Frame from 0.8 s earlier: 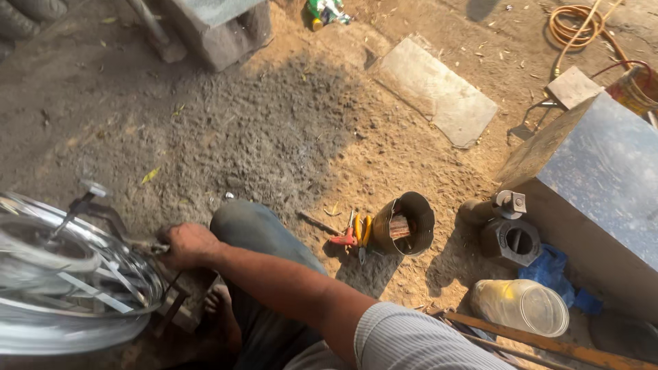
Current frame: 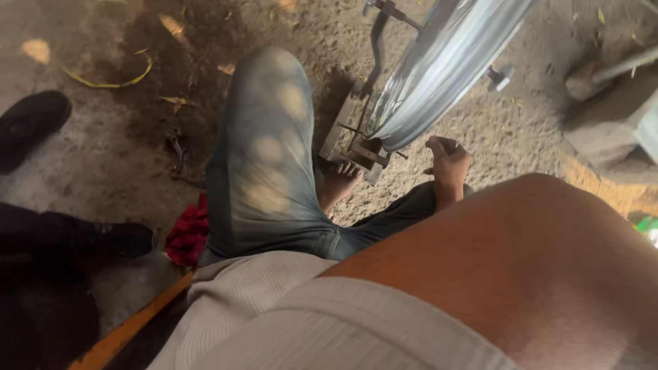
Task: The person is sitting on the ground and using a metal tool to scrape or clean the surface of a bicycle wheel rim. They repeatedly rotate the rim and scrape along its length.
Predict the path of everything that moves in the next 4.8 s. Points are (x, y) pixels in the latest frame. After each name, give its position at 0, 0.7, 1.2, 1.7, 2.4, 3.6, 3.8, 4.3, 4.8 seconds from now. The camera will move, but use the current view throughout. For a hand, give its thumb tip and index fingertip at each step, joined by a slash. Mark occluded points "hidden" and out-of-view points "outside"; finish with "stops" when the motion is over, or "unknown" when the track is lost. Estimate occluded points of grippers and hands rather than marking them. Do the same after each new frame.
silver spoked wheel rim: (447, 67) (447, 67) (447, 67) (447, 67) (447, 67) (397, 100) (400, 100) (390, 98) (398, 98)
small metal tool: (452, 133) (453, 125) (434, 127) (416, 129) (408, 130) (410, 129) stops
left hand: (522, 308)/(534, 290) (407, 218)/(425, 208) (367, 89)/(366, 77) (359, 119)/(353, 108) (361, 132)/(363, 122) (392, 125)/(385, 121) (395, 122)/(391, 120) (387, 128)/(379, 123) (393, 121)/(387, 100)
right hand: (434, 141)/(434, 140) (437, 129)/(445, 125) (407, 143)/(413, 131) (404, 132)/(410, 123) (405, 136)/(410, 128) (406, 135)/(410, 128) (406, 135)/(410, 130) (407, 133)/(411, 131) (405, 132)/(412, 122)

